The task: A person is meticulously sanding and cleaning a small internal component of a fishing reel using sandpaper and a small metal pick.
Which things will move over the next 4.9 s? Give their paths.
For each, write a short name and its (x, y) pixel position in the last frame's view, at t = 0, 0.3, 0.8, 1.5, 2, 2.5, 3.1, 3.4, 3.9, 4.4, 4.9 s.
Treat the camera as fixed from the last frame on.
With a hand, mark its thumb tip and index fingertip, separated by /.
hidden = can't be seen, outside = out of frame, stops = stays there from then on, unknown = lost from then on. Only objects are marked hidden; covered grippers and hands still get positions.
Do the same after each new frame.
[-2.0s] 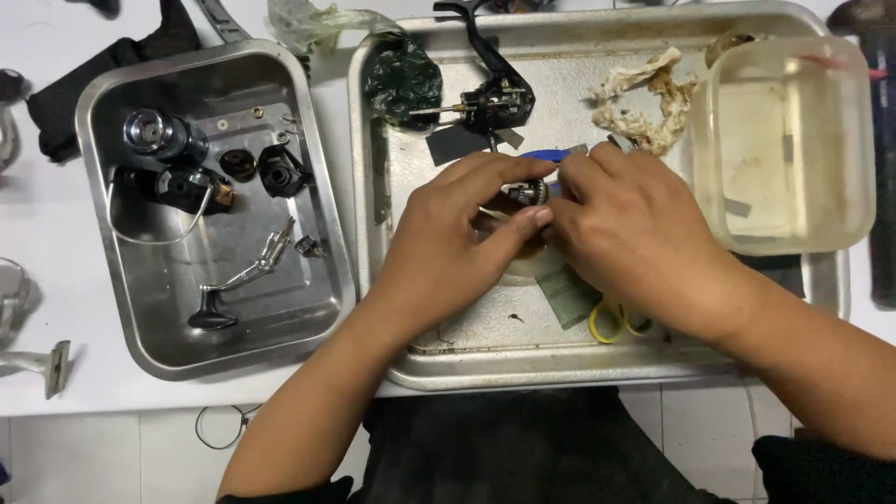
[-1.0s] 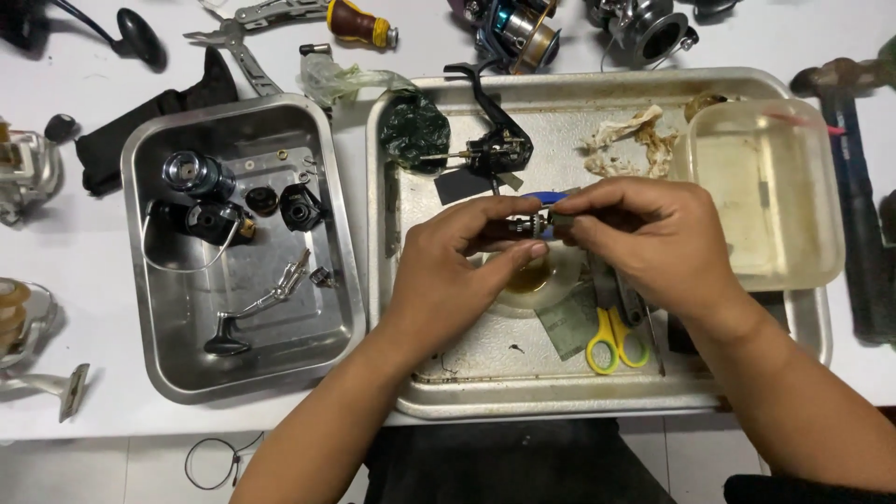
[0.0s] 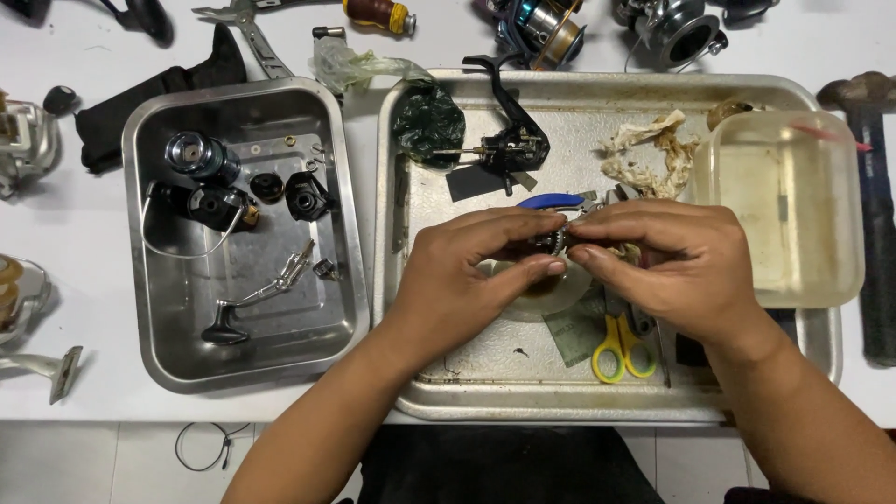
small metal gear with shaft: (554, 242) (552, 241) (556, 253) (564, 265) (559, 265) (552, 268) (555, 270) (559, 274) (553, 278) (556, 285) (556, 285)
left hand: (562, 274)/(561, 220) (559, 270)/(556, 221) (563, 278)/(562, 235) (558, 290)/(566, 248) (552, 292)/(562, 252) (547, 290)/(554, 257) (551, 293)/(555, 256) (549, 297)/(559, 259) (545, 300)/(556, 261) (548, 312)/(557, 274) (550, 312)/(559, 273)
right hand: (570, 257)/(575, 230) (567, 262)/(572, 244) (571, 272)/(589, 264) (569, 278)/(594, 280) (568, 274)/(585, 279) (561, 293)/(580, 285) (572, 279)/(584, 279) (570, 287)/(581, 278) (572, 290)/(589, 292) (570, 295)/(585, 296) (567, 290)/(579, 291)

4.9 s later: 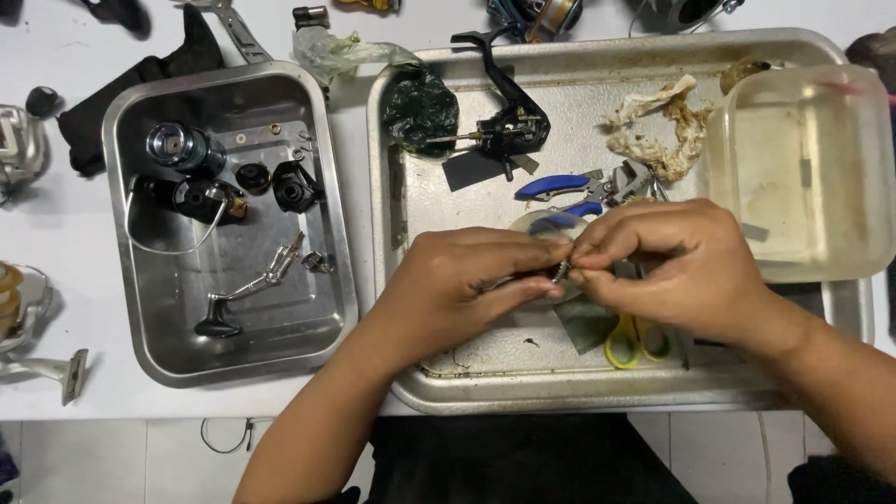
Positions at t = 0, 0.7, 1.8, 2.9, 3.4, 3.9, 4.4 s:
left hand: (555, 300)/(563, 259) (552, 289)/(567, 240) (555, 302)/(569, 262) (557, 278)/(562, 230) (559, 290)/(559, 251) (559, 287)/(566, 250) (560, 282)/(572, 249)
right hand: (573, 276)/(585, 277) (564, 296)/(581, 280) (580, 285)/(590, 280) (580, 265)/(580, 249) (575, 266)/(582, 244) (577, 265)/(580, 246) (582, 261)/(579, 245)

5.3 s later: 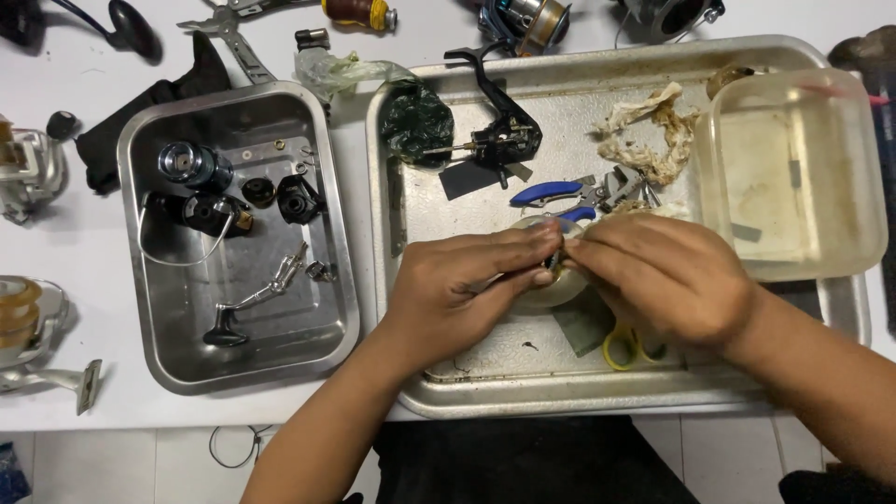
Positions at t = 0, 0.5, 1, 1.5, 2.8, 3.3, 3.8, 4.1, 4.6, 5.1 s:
small metal gear with shaft: (553, 259) (553, 262) (554, 267) (547, 254) (542, 254) (546, 257) (548, 255) (541, 238) stops
small folded piece of sandpaper: hidden hidden hidden hidden hidden hidden hidden (576, 215) (597, 188) (562, 229)
left hand: (552, 284)/(554, 244) (539, 283)/(548, 251) (546, 284)/(549, 252) (541, 271)/(543, 239) (539, 274)/(540, 239) (542, 272)/(542, 242) (546, 274)/(544, 247) (546, 262)/(546, 220) (538, 257)/(541, 197) (546, 265)/(545, 207)
right hand: (578, 272)/(576, 247) (565, 263)/(565, 249) (568, 266)/(563, 272) (560, 257)/(556, 255) (567, 269)/(566, 249) (570, 277)/(567, 259) (575, 286)/(570, 261) (590, 230)/(580, 214) (605, 209)/(594, 175) (563, 263)/(562, 224)

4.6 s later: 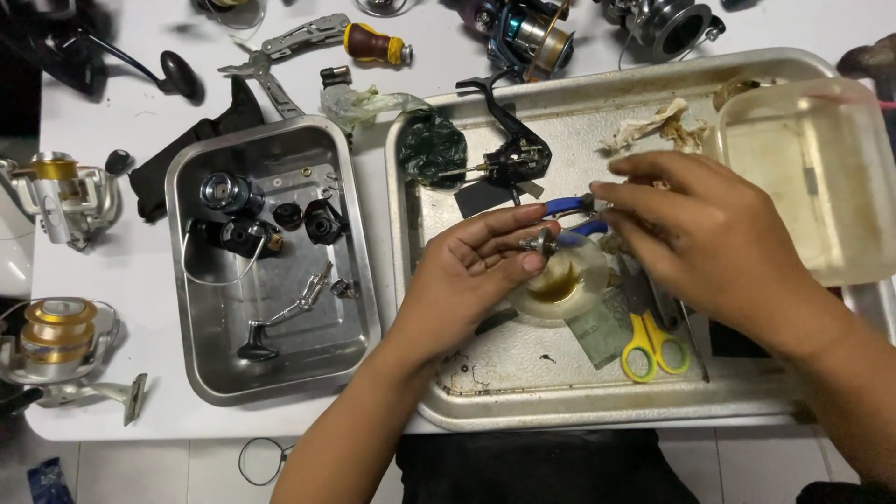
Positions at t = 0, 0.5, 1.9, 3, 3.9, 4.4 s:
small metal gear with shaft: (542, 244) (545, 248) (548, 262) (552, 260) (552, 258) (554, 247)
small folded piece of sandpaper: (599, 200) (565, 240) hidden hidden hidden hidden
left hand: (543, 267)/(545, 211) (551, 274)/(548, 220) (555, 283)/(559, 243) (554, 277)/(563, 241) (550, 270)/(568, 236) (550, 259)/(556, 227)
right hand: (608, 220)/(595, 189) (567, 272)/(565, 236) (574, 277)/(568, 251) (564, 269)/(563, 246) (566, 273)/(570, 250) (566, 264)/(570, 240)

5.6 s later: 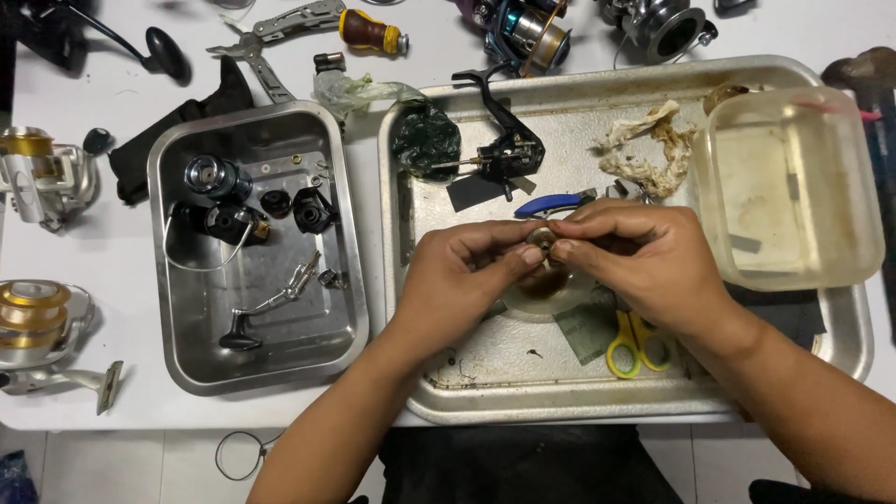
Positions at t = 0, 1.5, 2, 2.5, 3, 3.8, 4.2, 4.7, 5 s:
small metal gear with shaft: (542, 241) (541, 255) (517, 249) (517, 227) (520, 212) (529, 213) (553, 176) (552, 207) (548, 216)
small folded piece of sandpaper: hidden hidden (663, 200) (595, 212) hidden hidden hidden hidden hidden
left hand: (542, 256)/(546, 226) (544, 277)/(547, 237) (527, 260)/(532, 233) (510, 240)/(525, 196) (502, 231)/(512, 195) (519, 217)/(526, 195) (548, 169)/(561, 163) (539, 188)/(549, 181) (565, 240)/(559, 187)
right hand: (557, 254)/(554, 232) (558, 266)/(560, 244) (674, 204)/(670, 190) (596, 222)/(600, 202) (534, 221)/(529, 197) (544, 209)/(541, 198) (573, 169)/(563, 154) (557, 209)/(553, 186) (556, 221)/(563, 209)

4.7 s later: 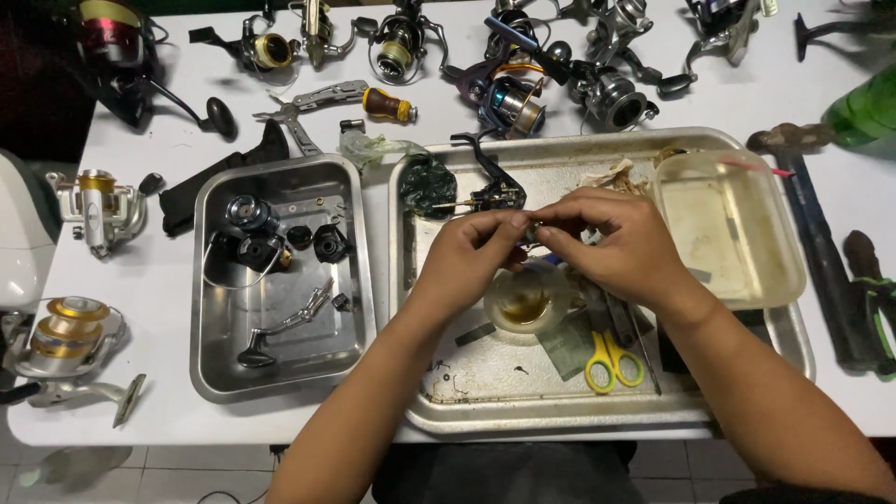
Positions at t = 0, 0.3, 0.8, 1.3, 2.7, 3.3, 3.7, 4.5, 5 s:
small metal gear with shaft: (532, 231) (528, 237) (518, 215) (495, 205) (524, 220) (535, 238) (543, 252) (529, 235) (535, 238)
left hand: (521, 216)/(530, 214) (542, 253)/(537, 216) (505, 209)/(525, 204) (471, 192)/(519, 205) (519, 238)/(525, 201) (533, 255)/(542, 219) (547, 273)/(552, 231) (520, 240)/(540, 217) (531, 245)/(543, 215)
right hand: (535, 231)/(531, 213) (535, 241)/(539, 231) (556, 224)/(560, 207) (571, 201)/(563, 196) (528, 231)/(533, 208) (539, 249)/(550, 234) (546, 257)/(559, 244) (537, 251)/(549, 230) (548, 249)/(550, 227)

